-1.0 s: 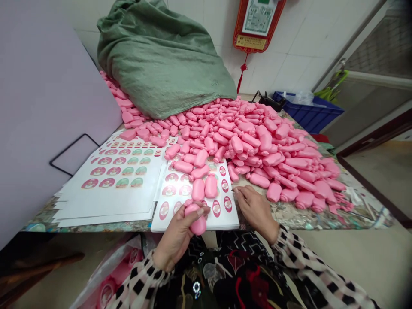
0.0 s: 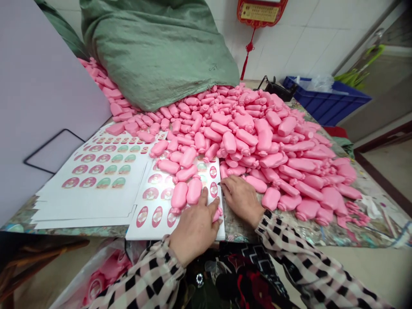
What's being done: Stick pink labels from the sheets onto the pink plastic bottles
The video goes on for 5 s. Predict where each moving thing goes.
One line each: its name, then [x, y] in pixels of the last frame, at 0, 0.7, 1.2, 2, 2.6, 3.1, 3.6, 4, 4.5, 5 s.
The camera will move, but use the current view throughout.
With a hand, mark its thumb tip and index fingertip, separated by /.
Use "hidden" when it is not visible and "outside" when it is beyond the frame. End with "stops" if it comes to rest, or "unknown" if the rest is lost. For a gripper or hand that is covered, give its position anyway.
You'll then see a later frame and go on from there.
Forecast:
pink plastic bottle: [216, 214] [217, 215] [217, 215] [216, 213] [217, 214] [216, 214] [217, 213] [206, 211] [201, 213] [200, 213]
pink oval label: [214, 190] [214, 190] [214, 190] [214, 190] [214, 190] [214, 190] [214, 189] [225, 181] [204, 210] [202, 213]
left hand: [219, 219]/[220, 200] [218, 220]/[220, 201] [218, 219]/[220, 201] [220, 219]/[223, 197] [220, 221]/[223, 199] [220, 220]/[223, 197] [220, 220]/[223, 199] [215, 209]/[220, 199] [195, 189]/[212, 190] [194, 190]/[211, 191]
right hand: [224, 186]/[222, 187] [224, 187]/[222, 188] [224, 187]/[221, 190] [219, 188]/[222, 192] [221, 187]/[222, 190] [219, 187]/[222, 191] [219, 187]/[223, 191] [232, 182]/[236, 184] [212, 209]/[217, 211] [209, 211]/[214, 214]

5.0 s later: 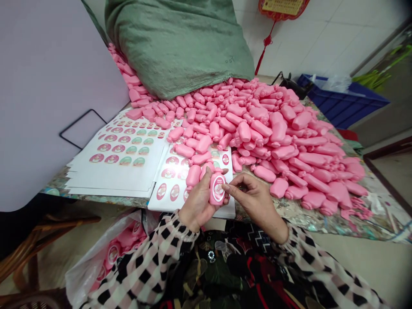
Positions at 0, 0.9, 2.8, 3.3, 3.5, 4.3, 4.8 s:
pink plastic bottle: [236, 162] [236, 162] [236, 162] [236, 162] [236, 162] [238, 162] [212, 188]
left hand: [213, 168]/[227, 171] [230, 195]/[230, 186] [141, 243]/[144, 245] [146, 240]/[150, 237] unknown
right hand: [227, 186]/[229, 190] [229, 190]/[230, 194] [233, 175]/[230, 170] [236, 171]/[241, 167] [236, 169]/[240, 165] [241, 171]/[241, 157] [231, 188]/[226, 182]

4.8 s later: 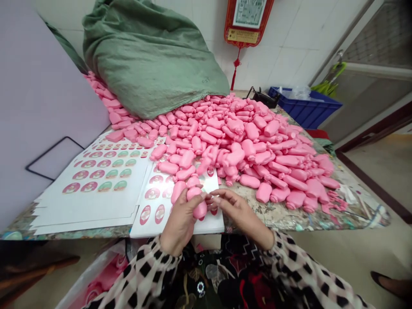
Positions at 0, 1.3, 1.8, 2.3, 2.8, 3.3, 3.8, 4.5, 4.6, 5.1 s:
pink plastic bottle: [197, 203] [208, 207] [211, 209] [218, 191] [218, 192] hidden hidden hidden hidden hidden
pink plastic bottle: [203, 166] [193, 177] [198, 178] stops
left hand: [206, 193]/[204, 186] [203, 212]/[207, 201] [206, 212]/[211, 200] [217, 195]/[216, 191] [217, 197]/[217, 191] stops
right hand: [214, 201]/[210, 195] [197, 176]/[197, 170] [213, 168]/[210, 163] [218, 172]/[218, 173] [217, 172]/[219, 174] [217, 172]/[218, 174] [218, 173]/[217, 176] [216, 172]/[217, 175] [215, 172]/[217, 174] [213, 170]/[216, 173]

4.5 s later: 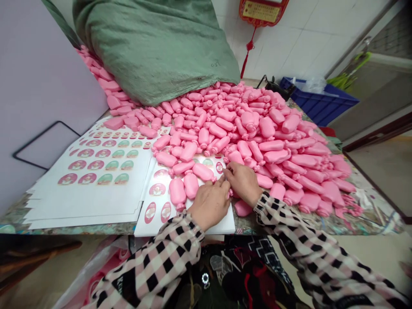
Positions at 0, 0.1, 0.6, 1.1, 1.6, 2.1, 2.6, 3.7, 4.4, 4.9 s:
pink plastic bottle: hidden hidden hidden hidden hidden [211, 206] [216, 220] [216, 217] [217, 214] [218, 218]
pink oval label: [219, 167] [219, 167] [220, 167] [222, 168] [228, 157] [242, 190] [241, 206] [239, 217] [241, 218] [242, 219]
left hand: [229, 198]/[229, 189] [229, 198]/[229, 189] [229, 198]/[227, 192] [229, 198]/[227, 192] [230, 198]/[229, 186] [232, 197]/[221, 190] [240, 215]/[222, 198] [238, 222]/[223, 200] [238, 219]/[224, 204] [214, 192]/[228, 197]
right hand: [227, 169]/[227, 172] [226, 169]/[227, 171] [224, 167]/[227, 170] [226, 166]/[232, 169] [234, 158]/[242, 162] [256, 196]/[255, 197] [257, 218]/[253, 217] [255, 222]/[249, 218] unknown

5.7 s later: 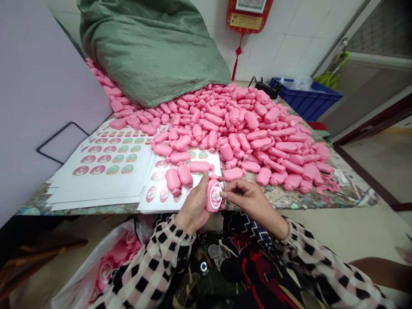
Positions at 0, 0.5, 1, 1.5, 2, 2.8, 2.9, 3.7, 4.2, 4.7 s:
pink plastic bottle: [213, 195] [214, 195] [214, 195] [215, 195] [217, 196] [223, 195] [230, 198] [226, 200] [177, 230] hidden
pink oval label: [216, 197] [215, 197] [216, 197] [216, 197] [219, 198] [224, 199] [224, 200] [227, 200] [175, 233] hidden
left hand: [208, 171]/[224, 178] [210, 171]/[224, 179] [210, 172]/[225, 178] [211, 171]/[225, 178] [220, 176]/[228, 181] [237, 192]/[230, 186] [244, 205]/[236, 193] [222, 184]/[236, 197] [181, 218]/[187, 217] unknown
right hand: [222, 195]/[225, 196] [222, 195]/[224, 197] [222, 195]/[224, 197] [222, 195]/[225, 197] [224, 195]/[227, 199] [235, 190]/[240, 173] [227, 196]/[235, 172] [244, 169]/[245, 160] [234, 193]/[231, 185] [233, 194]/[231, 186]

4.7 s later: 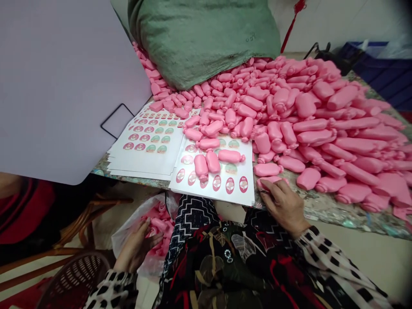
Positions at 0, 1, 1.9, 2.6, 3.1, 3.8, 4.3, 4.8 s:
pink plastic bottle: [230, 156] [225, 172] [237, 194] [244, 200] [249, 199] [244, 201] [235, 200] [237, 201]
right hand: [264, 191]/[262, 181] [241, 178]/[234, 169] [258, 181]/[255, 181] [254, 180]/[255, 183] [260, 177]/[258, 179] [261, 179]/[260, 181] [250, 188]/[254, 182] [251, 185]/[250, 178]

